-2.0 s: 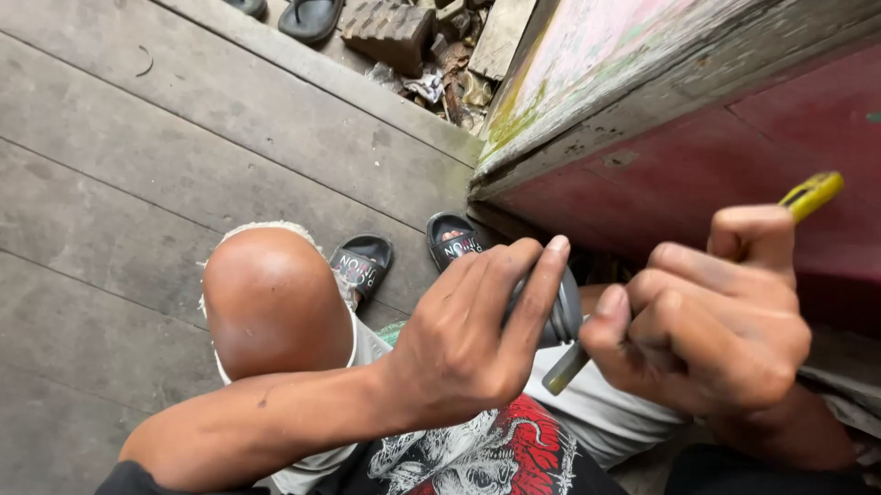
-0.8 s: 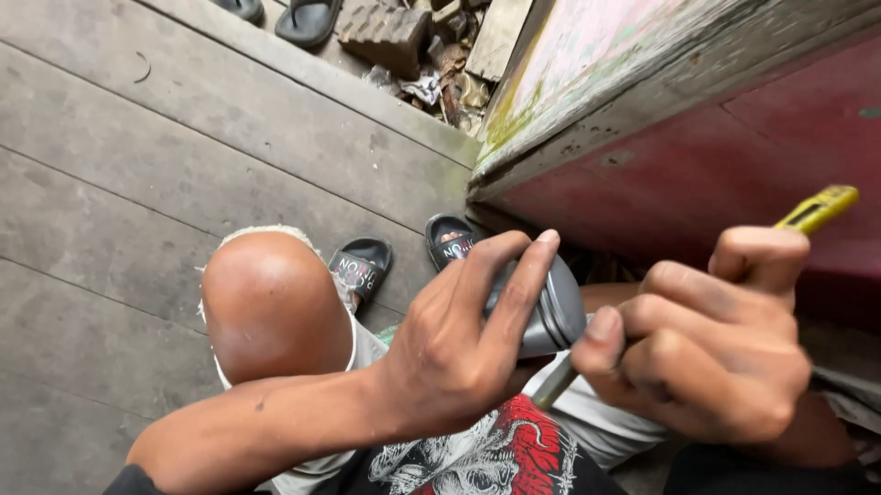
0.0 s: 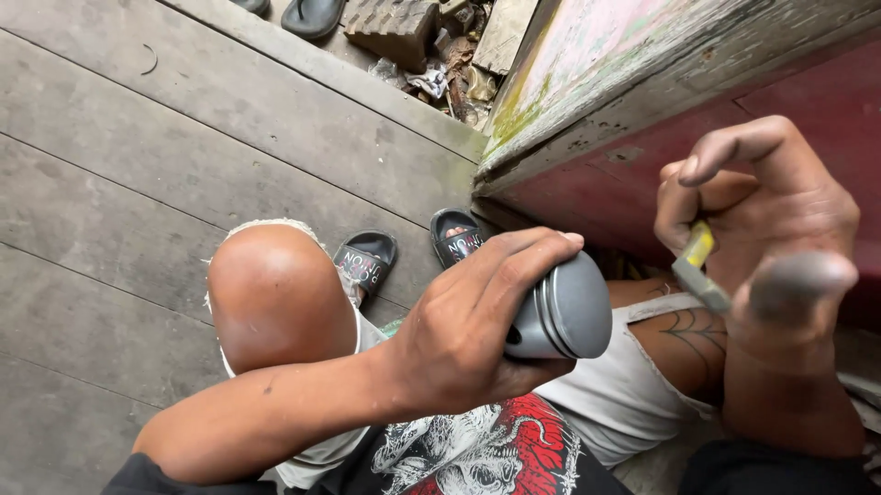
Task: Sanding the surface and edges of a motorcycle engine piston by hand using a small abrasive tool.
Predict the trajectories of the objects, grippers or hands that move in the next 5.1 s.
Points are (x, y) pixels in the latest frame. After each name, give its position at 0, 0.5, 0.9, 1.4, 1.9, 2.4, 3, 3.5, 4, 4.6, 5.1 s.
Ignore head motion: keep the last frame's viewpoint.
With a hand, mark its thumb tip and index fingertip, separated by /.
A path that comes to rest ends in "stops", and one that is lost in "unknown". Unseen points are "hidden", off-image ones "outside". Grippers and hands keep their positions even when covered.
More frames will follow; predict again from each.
grey metal engine piston: (559, 308) (558, 310) (562, 312) (552, 298) (548, 280) (566, 351) (545, 302) (543, 316) (545, 316) (545, 302) (537, 286)
yellow-handled abrasive tool: (698, 254) (669, 263) (652, 271) (625, 257) (628, 250) (676, 322) (676, 292) (676, 273) (688, 290) (722, 247) (722, 208)
left hand: (569, 343)/(570, 240) (577, 344)/(571, 239) (584, 345)/(579, 243) (575, 325)/(569, 222) (559, 318)/(542, 197) (561, 430)/(601, 330) (578, 365)/(573, 305) (565, 377)/(573, 297) (564, 372)/(569, 277) (558, 354)/(558, 251) (571, 330)/(552, 241)
right hand: (844, 282)/(698, 180) (611, 371)/(663, 171) (583, 363)/(644, 193) (571, 378)/(581, 201) (566, 336)/(559, 229) (593, 421)/(580, 314) (670, 280)/(647, 284) (607, 297)/(650, 319) (598, 308)/(661, 374) (641, 265)/(671, 304) (699, 170)/(713, 226)

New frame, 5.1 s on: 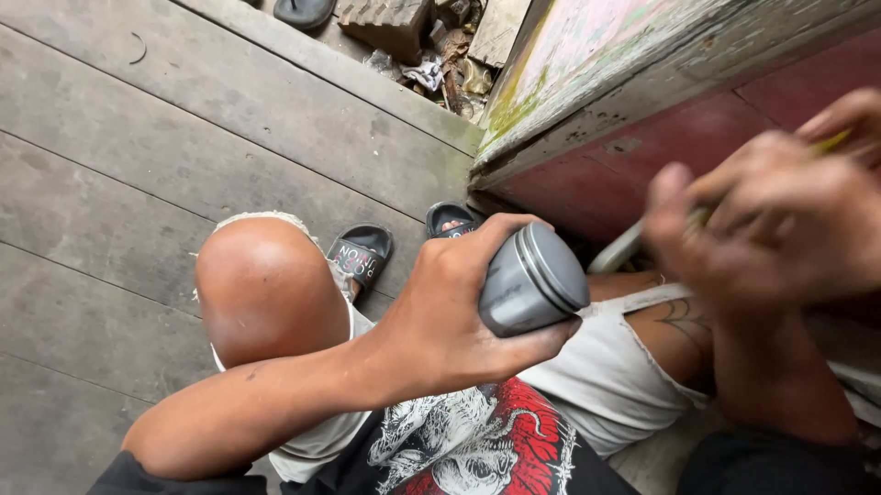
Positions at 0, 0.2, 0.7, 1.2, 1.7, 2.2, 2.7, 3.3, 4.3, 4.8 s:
grey metal engine piston: (531, 281) (534, 268) (507, 251) (508, 266) (495, 254) (503, 253) (518, 268) (511, 264) (507, 265) (497, 255)
yellow-handled abrasive tool: (716, 206) (667, 229) (639, 276) (641, 304) (644, 276) (642, 291) (634, 290) (636, 288) (630, 307) (641, 274)
left hand: (564, 325)/(547, 236) (548, 294)/(557, 201) (502, 242)/(504, 188) (498, 250)/(506, 189) (483, 242)/(487, 174) (484, 237)/(492, 181) (502, 246)/(511, 203) (501, 242)/(512, 199) (527, 329)/(504, 200) (533, 318)/(492, 189)
right hand: (694, 168)/(707, 224) (677, 200)/(677, 178) (601, 305)/(597, 256) (590, 313)/(586, 283) (602, 276)/(605, 263) (586, 289)/(597, 294) (583, 303)/(589, 288) (595, 313)/(587, 284) (580, 329)/(574, 306) (587, 266)/(585, 266)

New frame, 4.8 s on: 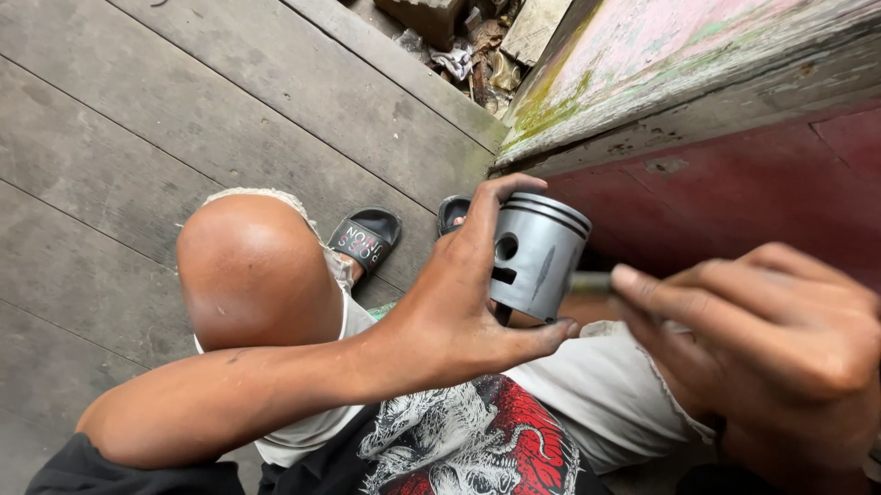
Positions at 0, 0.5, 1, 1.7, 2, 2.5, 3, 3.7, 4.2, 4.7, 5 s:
yellow-handled abrasive tool: (695, 297) (732, 296) (732, 311) (727, 304) (722, 304) (708, 309) (701, 313) (733, 290) (727, 293) (717, 300) (708, 306)
left hand: (568, 332)/(538, 183) (556, 330)/(540, 182) (555, 331)/(543, 195) (553, 332)/(544, 198) (554, 333)/(539, 201) (551, 326)/(539, 193) (552, 324)/(543, 188) (558, 324)/(544, 190) (558, 325)/(546, 189) (558, 329)/(548, 192) (558, 333)/(552, 191)
right hand: (631, 280)/(632, 280) (641, 269)/(641, 259) (634, 288)/(623, 267) (633, 283)/(623, 259) (626, 285)/(616, 262) (619, 312)/(601, 278) (615, 310)/(598, 283) (641, 264)/(636, 240) (633, 276)/(629, 249) (623, 282)/(620, 262) (623, 288)/(615, 265)

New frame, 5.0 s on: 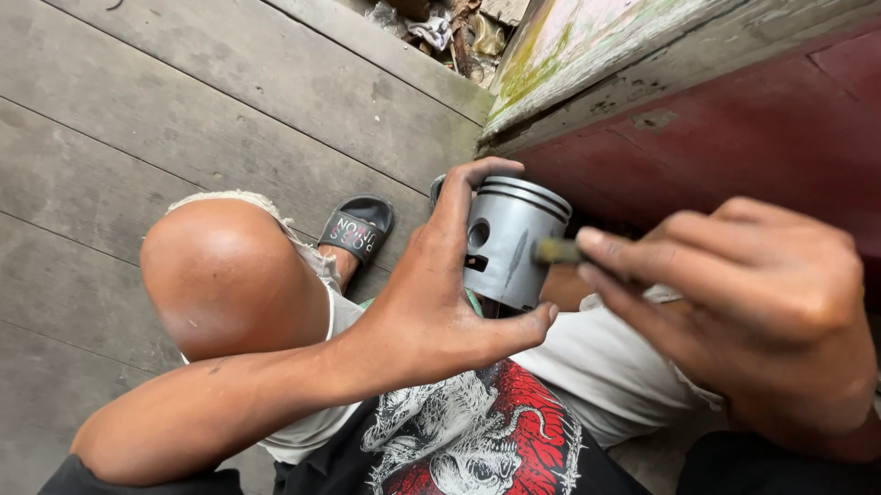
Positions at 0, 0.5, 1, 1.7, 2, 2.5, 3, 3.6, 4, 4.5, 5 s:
grey metal engine piston: (513, 243) (513, 243) (514, 244) (513, 242) (512, 244) (509, 243) (509, 241) (511, 242) (510, 242) (517, 255) (520, 281)
yellow-handled abrasive tool: (695, 272) (680, 297) (675, 302) (696, 259) (687, 278) (679, 289) (685, 277) (702, 251) (697, 271) (700, 210) (637, 282)
left hand: (538, 315)/(519, 166) (537, 313)/(516, 167) (537, 316)/(516, 168) (535, 312)/(515, 166) (534, 316)/(513, 166) (534, 314)/(512, 167) (535, 314)/(513, 163) (541, 320)/(517, 162) (539, 319)/(517, 164) (557, 316)/(530, 181) (533, 334)/(549, 217)
right hand: (606, 261)/(593, 237) (587, 310)/(572, 270) (592, 309)/(578, 272) (611, 246)/(604, 218) (602, 279)/(591, 252) (599, 300)/(586, 255) (614, 286)/(602, 245) (637, 278)/(614, 220) (619, 288)/(604, 241) (649, 252)/(660, 182) (594, 352)/(587, 301)

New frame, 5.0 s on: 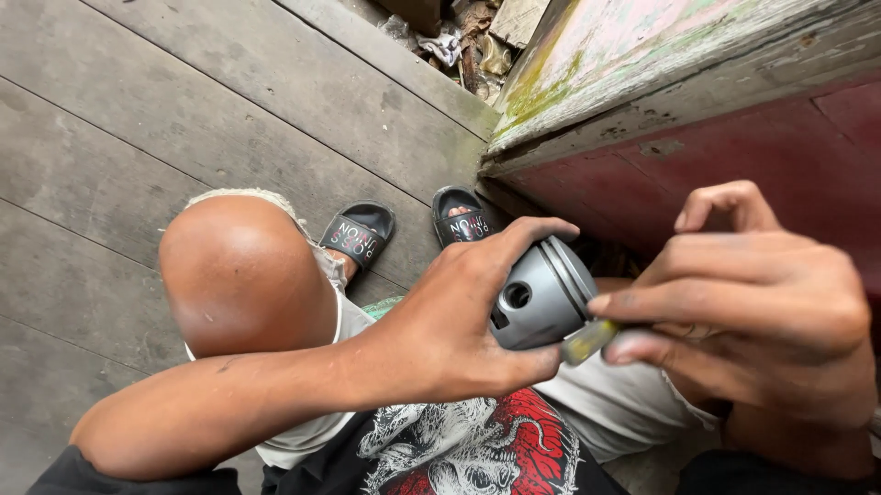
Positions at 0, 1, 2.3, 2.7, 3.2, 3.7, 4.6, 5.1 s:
yellow-handled abrasive tool: (654, 302) (699, 244) (745, 251) (733, 279) (740, 262) (760, 250) (757, 252) (736, 288)
left hand: (550, 348)/(570, 235) (578, 354)/(574, 256) (578, 316)/(566, 204) (582, 316)/(566, 206) (584, 310)/(567, 213) (603, 319)/(562, 213) (602, 325)/(563, 217) (569, 329)/(562, 217)
right hand: (608, 369)/(604, 319) (576, 248)/(613, 261) (648, 234)/(657, 291) (633, 264)/(630, 317) (644, 251)/(640, 313) (678, 210)/(699, 245) (675, 230)/(672, 291) (634, 266)/(634, 342)

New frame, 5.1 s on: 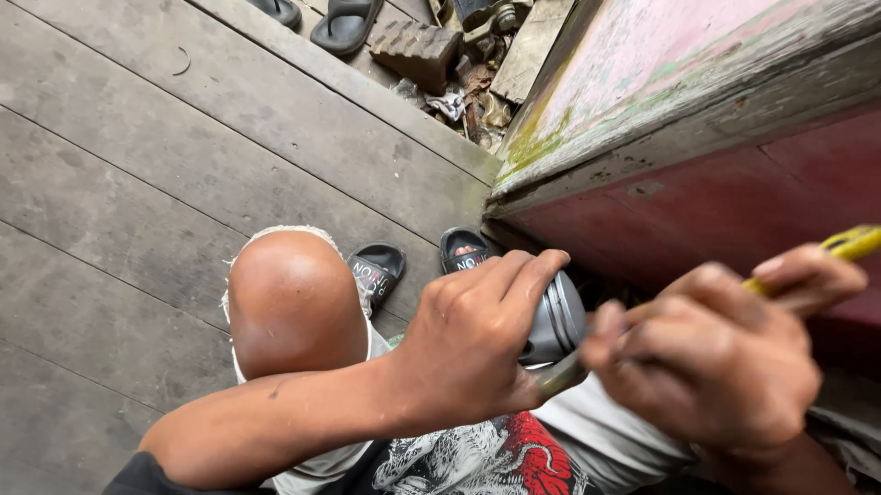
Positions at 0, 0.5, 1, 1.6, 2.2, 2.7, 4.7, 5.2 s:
grey metal engine piston: (549, 320) (550, 322) (549, 322) (551, 327) (559, 332) (552, 331) (436, 216) (414, 205)
yellow-handled abrasive tool: (709, 308) (717, 302) (716, 289) (708, 319) (733, 297) (714, 326) hidden hidden
left hand: (568, 347)/(558, 250) (579, 347)/(561, 251) (595, 354)/(559, 255) (574, 355)/(565, 253) (586, 375)/(577, 266) (577, 370)/(576, 267) (493, 247)/(450, 167) (476, 239)/(431, 161)
right hand: (623, 291)/(626, 358) (618, 288)/(628, 359) (640, 271)/(644, 318) (606, 313)/(622, 388) (640, 301)/(667, 355) (629, 316)/(644, 378) unknown

